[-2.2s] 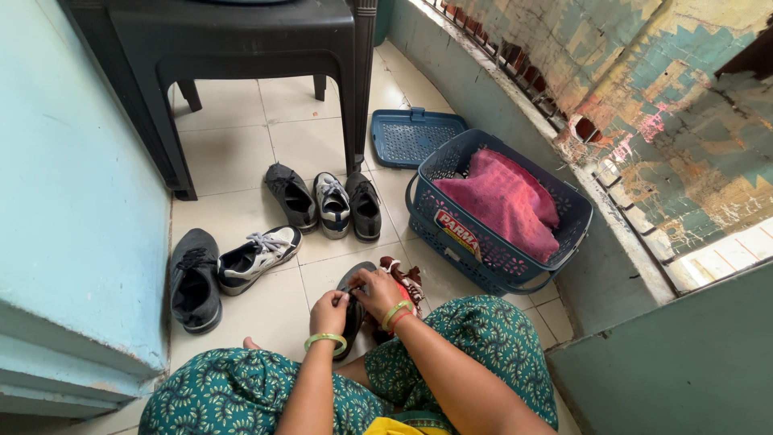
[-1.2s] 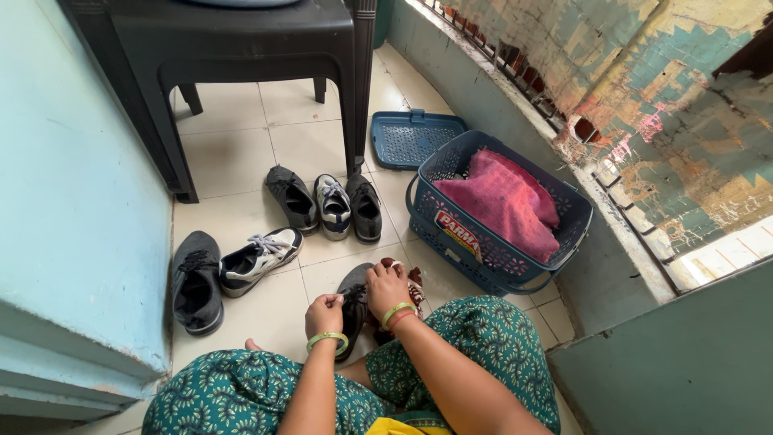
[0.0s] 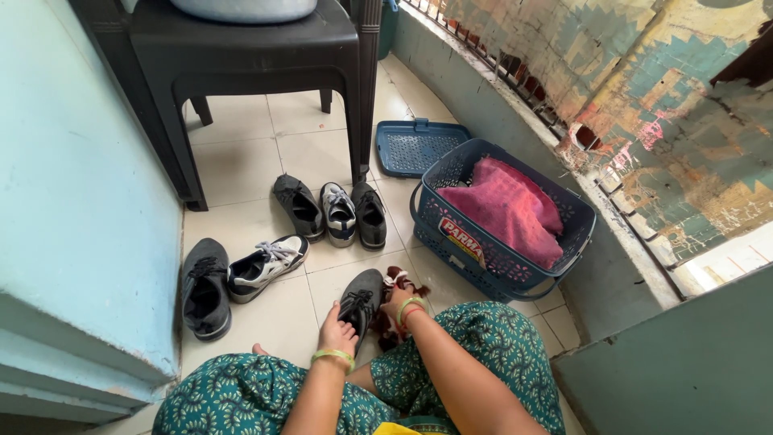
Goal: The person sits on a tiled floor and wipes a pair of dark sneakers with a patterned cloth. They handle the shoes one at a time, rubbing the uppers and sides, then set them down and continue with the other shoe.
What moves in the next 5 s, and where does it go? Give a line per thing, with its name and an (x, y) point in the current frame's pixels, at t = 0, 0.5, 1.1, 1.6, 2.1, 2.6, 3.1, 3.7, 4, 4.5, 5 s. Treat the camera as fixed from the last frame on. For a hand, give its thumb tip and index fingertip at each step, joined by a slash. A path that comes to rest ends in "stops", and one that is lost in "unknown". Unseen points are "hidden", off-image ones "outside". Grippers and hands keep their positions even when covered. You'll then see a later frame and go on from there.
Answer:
dark gray striped sneaker: (359, 309) (351, 303) (352, 289) (340, 269) (336, 256) (339, 268) (336, 276) (333, 300) (350, 278) (331, 299) (328, 297)
red, brown and white patterned cloth: (396, 296) (376, 276) (378, 238) (353, 221) (354, 264) (358, 218) (357, 237) (326, 240) (369, 208) (332, 237) (328, 241)
left hand: (336, 300)/(344, 321) (331, 292)/(336, 302) (321, 284)/(343, 290) (315, 267)/(342, 260) (304, 271)/(336, 258) (310, 272)/(338, 263) (320, 273)/(346, 266) (337, 277)/(357, 268) (340, 282)/(357, 277) (327, 283)/(349, 270) (323, 279)/(344, 265)
right hand: (380, 307)/(390, 295) (377, 272)/(382, 267) (386, 227)/(388, 221) (363, 254)/(365, 228) (364, 284)/(359, 276) (368, 252)/(368, 230) (372, 256)/(370, 245) (354, 276)/(348, 265) (388, 237)/(383, 224) (357, 272)/(352, 261) (353, 273)/(347, 261)

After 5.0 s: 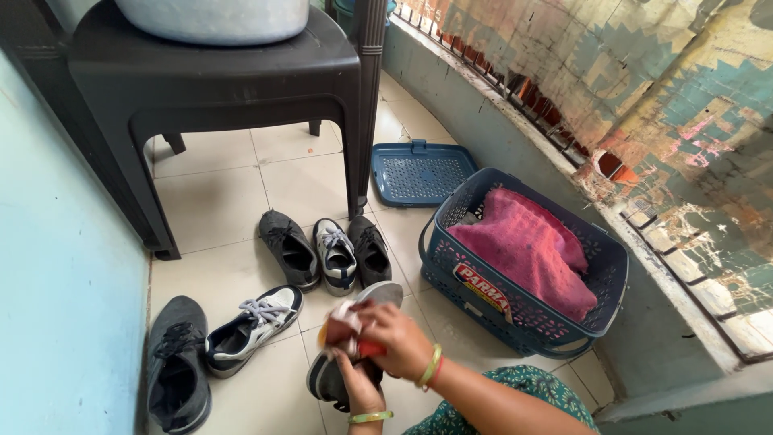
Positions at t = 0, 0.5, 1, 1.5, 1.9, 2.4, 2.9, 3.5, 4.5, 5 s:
dark gray striped sneaker: (336, 370) (358, 341) (355, 344) (334, 324) (339, 319) (334, 322) (347, 342) (355, 368) (383, 324) (350, 350)
red, brown and white patterned cloth: (345, 331) (385, 279) (369, 293) (373, 329) (398, 297) (379, 340) (418, 283) (354, 326) (333, 367) (390, 277)
left hand: (331, 351)/(353, 325) (330, 349)/(357, 329) (328, 348)/(359, 323) (282, 366)/(326, 328) (286, 361)/(330, 326) (294, 356)/(331, 321) (358, 334)/(365, 335) (396, 352)/(387, 339) (388, 354)/(375, 337) (370, 355)/(370, 337)
right hand: (370, 347)/(362, 334) (400, 301)/(393, 280) (387, 314)/(378, 297) (373, 343)/(363, 311) (395, 303)/(389, 277) (375, 350)/(364, 324) (402, 293)/(412, 265) (375, 343)/(366, 324) (357, 385)/(343, 367) (408, 299)/(402, 272)

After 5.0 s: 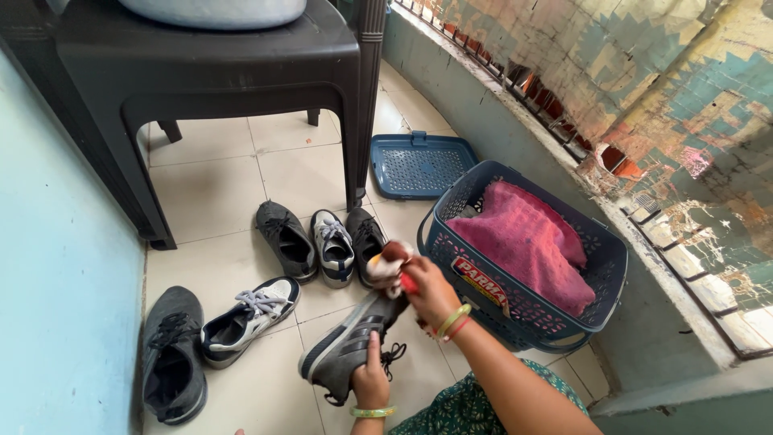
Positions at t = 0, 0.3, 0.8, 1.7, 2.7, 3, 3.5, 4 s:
dark gray striped sneaker: (350, 342) (350, 332) (352, 345) (354, 330) (336, 330) (335, 318) (353, 335) (351, 311)
red, brown and white patterned cloth: (391, 269) (410, 263) (365, 293) (373, 291) (362, 315) (389, 357) (378, 281) (365, 338)
left hand: (370, 348)/(370, 330) (335, 337)/(352, 323) (341, 336)/(366, 316) (300, 350)/(344, 320) (292, 353)/(325, 321) (289, 353)/(325, 319) (317, 337)/(347, 315) (311, 340)/(343, 312)
right hand: (409, 292)/(404, 265) (403, 284)/(428, 241) (383, 317)/(374, 299) (388, 316)/(379, 293) (371, 336)/(365, 303) (381, 358)/(367, 331) (382, 306)/(385, 276) (376, 349)/(365, 333)

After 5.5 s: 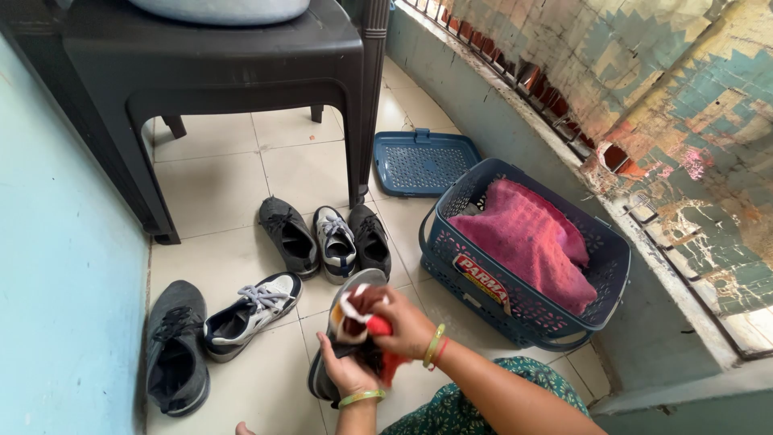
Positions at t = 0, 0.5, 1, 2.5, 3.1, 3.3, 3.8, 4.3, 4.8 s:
dark gray striped sneaker: (344, 332) (357, 331) (347, 345) (351, 338) (351, 343) (352, 336) (353, 336) (363, 333) (357, 346)
red, brown and white patterned cloth: (366, 318) (394, 284) (368, 332) (368, 291) (363, 312) (374, 298) (369, 297) (386, 280) (356, 317)
left hand: (316, 335)/(345, 310) (322, 333)/(351, 314) (319, 334)/(343, 311) (326, 329)/(350, 312) (328, 330)/(353, 310) (327, 330)/(355, 311) (325, 331)/(351, 313) (332, 329)/(362, 312) (331, 330)/(354, 308)
right hand: (377, 339)/(367, 317) (398, 292)/(398, 272) (379, 346)/(369, 328) (381, 311)/(379, 285) (374, 332)/(362, 297) (380, 313)/(370, 279) (372, 319)/(364, 292) (394, 295)/(385, 267) (374, 335)/(358, 306)

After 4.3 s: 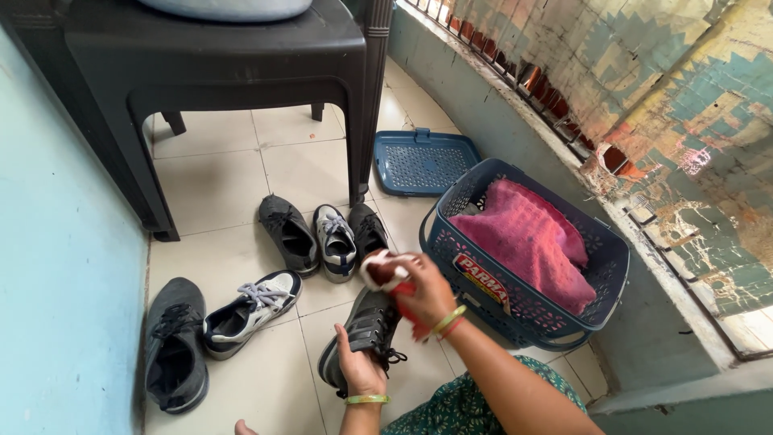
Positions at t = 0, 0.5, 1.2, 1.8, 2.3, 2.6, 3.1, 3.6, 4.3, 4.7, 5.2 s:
dark gray striped sneaker: (365, 331) (359, 344) (357, 345) (365, 327) (357, 342) (366, 327) (359, 345) (366, 331) (367, 332) (360, 337) (366, 332)
red, brown and white patterned cloth: (389, 279) (359, 315) (359, 318) (407, 271) (361, 312) (403, 267) (356, 317) (406, 270) (397, 276) (374, 300) (394, 276)
right hand: (396, 294)/(388, 266) (377, 333)/(361, 304) (373, 337)/(357, 305) (414, 283)/(404, 251) (374, 329)/(361, 300) (412, 282)/(403, 252) (374, 336)/(356, 300) (411, 282)/(409, 247) (407, 289)/(399, 256) (382, 319)/(369, 286) (404, 289)/(397, 258)

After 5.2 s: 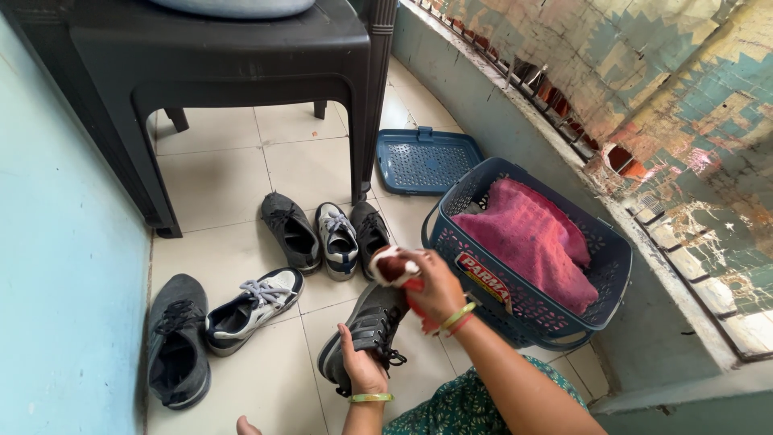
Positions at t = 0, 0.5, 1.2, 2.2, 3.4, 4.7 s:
dark gray striped sneaker: (367, 330) (359, 334) (357, 333) (329, 305) (353, 317) (370, 317)
red, brown and white patterned cloth: (396, 274) (374, 296) (375, 301) (369, 335) (388, 309) (410, 290)
left hand: (337, 327)/(364, 312) (332, 328)/(357, 311) (328, 329)/(356, 310) (282, 345)/(320, 313) (307, 327)/(349, 303) (326, 329)/(358, 310)
right hand: (406, 287)/(399, 256) (386, 312)/(376, 279) (381, 318)/(376, 283) (364, 345)/(366, 311) (384, 309)/(382, 278) (406, 280)/(415, 257)

